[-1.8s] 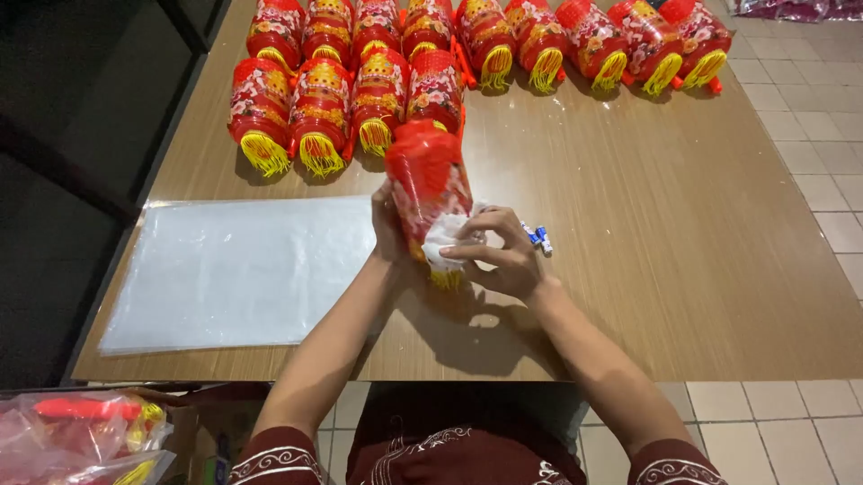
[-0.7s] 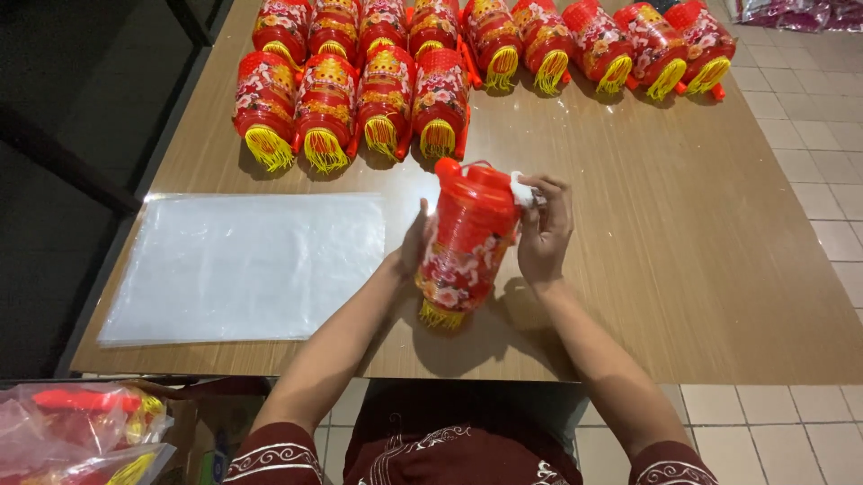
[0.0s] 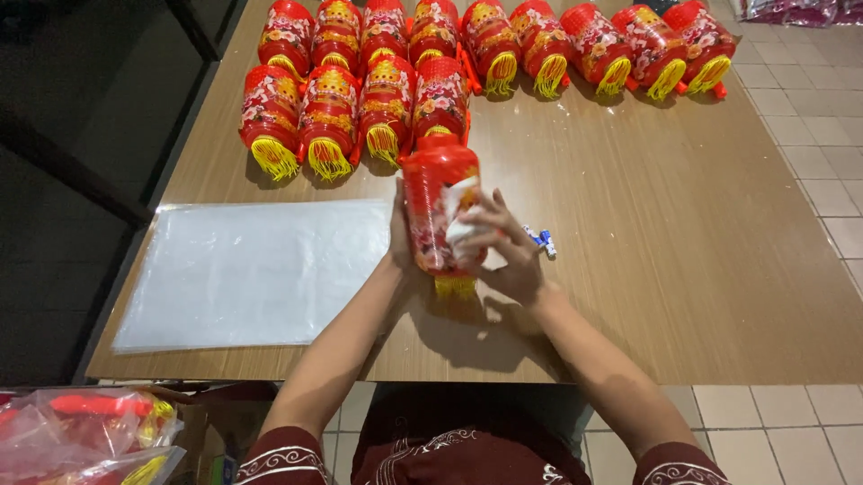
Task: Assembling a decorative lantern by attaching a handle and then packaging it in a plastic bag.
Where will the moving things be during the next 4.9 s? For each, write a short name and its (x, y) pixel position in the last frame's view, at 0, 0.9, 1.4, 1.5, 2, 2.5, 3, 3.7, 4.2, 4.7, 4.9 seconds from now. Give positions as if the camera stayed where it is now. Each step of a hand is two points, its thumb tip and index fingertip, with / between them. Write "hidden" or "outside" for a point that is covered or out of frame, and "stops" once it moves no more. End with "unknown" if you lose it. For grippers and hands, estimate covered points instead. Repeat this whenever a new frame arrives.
red lantern with yellow tassel: (442, 212) (453, 279) (454, 284) (455, 285) (453, 286) (445, 255) (445, 252) (428, 222) (443, 189) (390, 184) (390, 184)
crumpled white tissue: (462, 222) (476, 201) (490, 216) (484, 214) (499, 186) (507, 194) (510, 187) (498, 210) (527, 194) (507, 227) (526, 214)
red plastic handle tube: hidden (481, 216) hidden hidden hidden (512, 236) (510, 229) (486, 220) (523, 178) (498, 209) (505, 246)
left hand: (361, 263)/(400, 260) (455, 227)/(477, 239) (461, 234)/(477, 238) (463, 229)/(480, 232) (462, 236)/(475, 239) (451, 216)/(463, 212) (393, 233)/(407, 208) (437, 206)/(430, 148) (451, 224)/(455, 164) (482, 227)/(473, 190) (479, 214)/(484, 210)
right hand: (452, 256)/(458, 245) (502, 216)/(476, 183) (496, 211)/(493, 209) (486, 219)/(477, 211) (510, 197)/(500, 215) (503, 214)/(496, 205) (509, 196)/(500, 196) (483, 214)/(495, 193) (512, 198)/(540, 178) (494, 216)/(488, 214) (510, 216)/(523, 196)

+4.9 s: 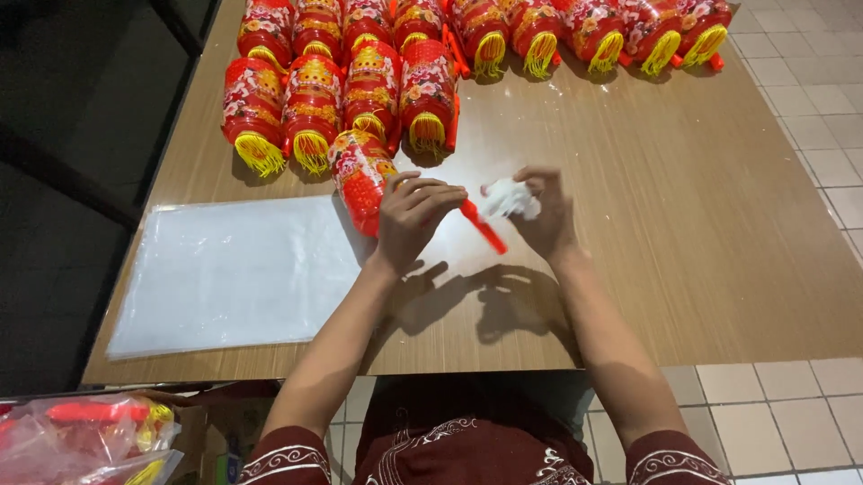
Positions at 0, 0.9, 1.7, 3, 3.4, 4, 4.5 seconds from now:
crumpled white tissue: (510, 199) (485, 203) (483, 218) (485, 206) (485, 204) (501, 196) (501, 196)
red plastic handle tube: (489, 233) (499, 212) (487, 208) (500, 212) (496, 207) (489, 206) (483, 200)
right hand: (495, 202)/(506, 182) (471, 207)/(482, 187) (486, 197)/(478, 200) (466, 219)/(480, 194) (468, 217)/(476, 190) (496, 184)/(498, 184) (489, 201)/(491, 193)

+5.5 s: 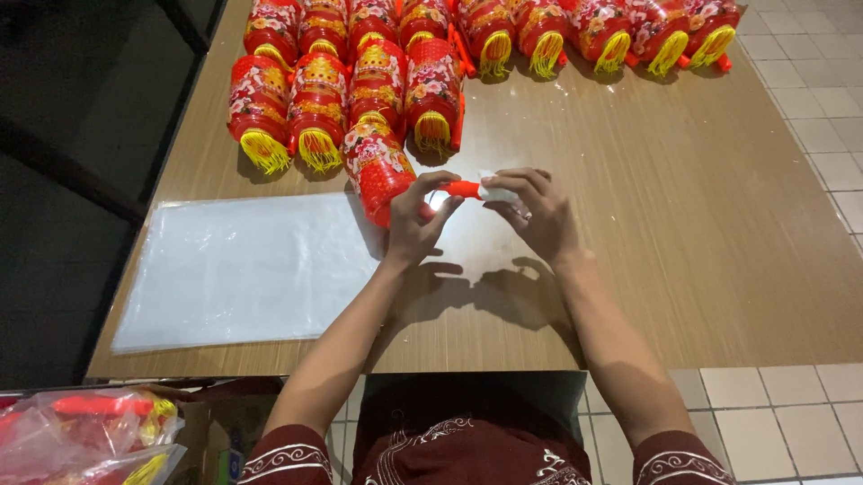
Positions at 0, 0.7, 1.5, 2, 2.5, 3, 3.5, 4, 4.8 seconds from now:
crumpled white tissue: (500, 193) (540, 171) (522, 179) (500, 187) (546, 171) (468, 236) stops
red plastic handle tube: (479, 190) (491, 176) (486, 183) (480, 188) (470, 150) (499, 175) (498, 182) (499, 188) (500, 192)
small red handle cap with wire: (450, 187) (438, 178) (437, 185) (449, 187) (418, 164) (446, 182) (446, 183) (450, 188) (456, 193)
left hand: (462, 198)/(456, 178) (444, 186)/(440, 170) (448, 184)/(448, 180) (463, 194)/(460, 176) (426, 174)/(418, 159) (459, 193)/(451, 174) (457, 192)/(453, 176) (461, 195)/(459, 180) (465, 199)/(463, 184)
right hand: (483, 201)/(487, 183) (529, 176)/(532, 163) (504, 190)/(514, 166) (489, 198)/(497, 178) (564, 164)/(551, 188) (503, 186)/(524, 153) (491, 194)/(510, 169) (500, 188)/(499, 178) (487, 198)/(501, 179)

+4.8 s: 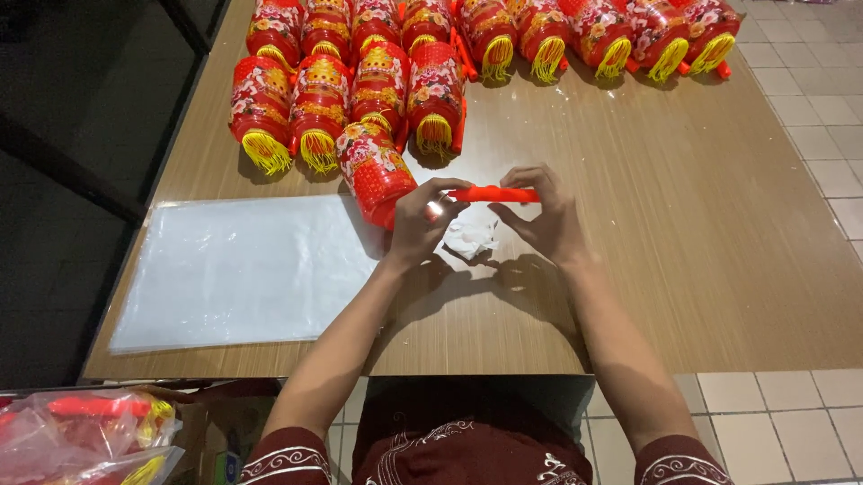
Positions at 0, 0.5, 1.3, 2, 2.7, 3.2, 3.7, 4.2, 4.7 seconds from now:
red plastic handle tube: (503, 195) (504, 196) (509, 192) (501, 197) (524, 178) (527, 208) (526, 211) stops
small red handle cap with wire: (458, 195) (462, 196) (470, 204) (448, 207) (431, 196) (453, 207) (456, 211) (457, 215) hidden
left hand: (467, 201)/(466, 186) (471, 204)/(467, 187) (474, 207)/(466, 201) (468, 197)/(468, 197) (448, 185)/(448, 186) (473, 202)/(474, 199) (478, 209)/(480, 200) (479, 214)/(484, 204) (481, 214)/(487, 208)
right hand: (490, 201)/(504, 182) (491, 202)/(496, 192) (495, 196)/(495, 183) (489, 205)/(488, 189) (511, 185)/(520, 167) (488, 205)/(488, 188) (488, 204)/(487, 195) (484, 210)/(487, 200) (483, 212)/(489, 204)

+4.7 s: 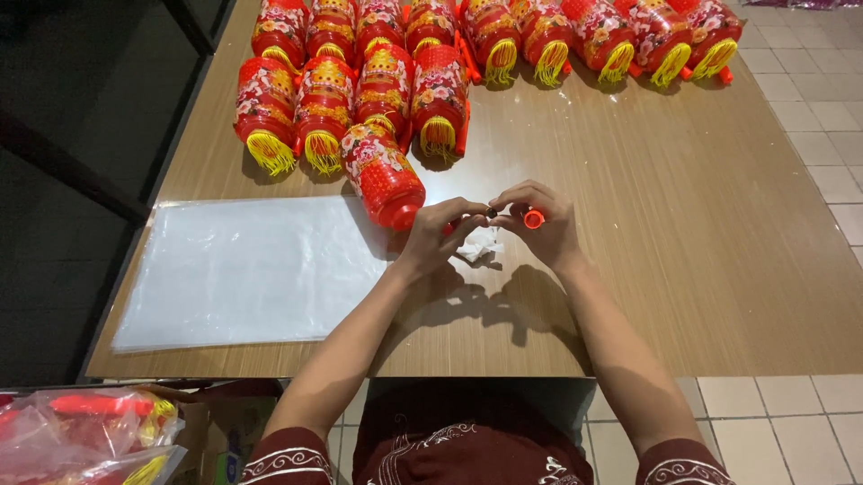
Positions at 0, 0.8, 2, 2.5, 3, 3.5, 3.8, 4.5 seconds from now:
red plastic handle tube: (534, 218) (537, 223) (533, 226) (546, 209) (549, 204) (538, 202) stops
left hand: (486, 216)/(492, 210) (486, 224)/(495, 216) (486, 226)/(493, 217) (490, 235)/(479, 183) (484, 215)/(485, 200) (482, 211)/(488, 196) (485, 214)/(495, 205) (480, 209)/(492, 200)

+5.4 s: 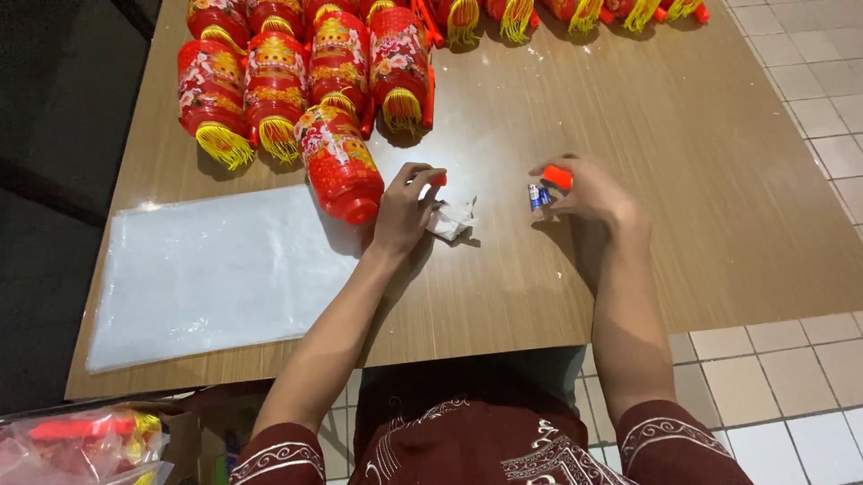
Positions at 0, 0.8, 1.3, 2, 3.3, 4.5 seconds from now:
red plastic handle tube: (557, 176) (482, 182) (465, 193) (443, 179) (491, 164) (484, 184)
blue and white battery: (534, 198) (430, 177) hidden hidden hidden hidden
blue and white battery: (545, 197) (545, 197) (545, 197) (542, 201) (504, 134) hidden
left hand: (436, 186)/(443, 171) (424, 171)/(421, 154) (439, 180)/(449, 187) (449, 188)/(447, 159) (436, 181)/(433, 157) (448, 186)/(451, 167)
right hand: (536, 221)/(540, 176) (475, 176)/(476, 164) (443, 193)/(451, 175) (531, 205)/(533, 194) (495, 149)/(506, 115) (465, 194)/(460, 183)

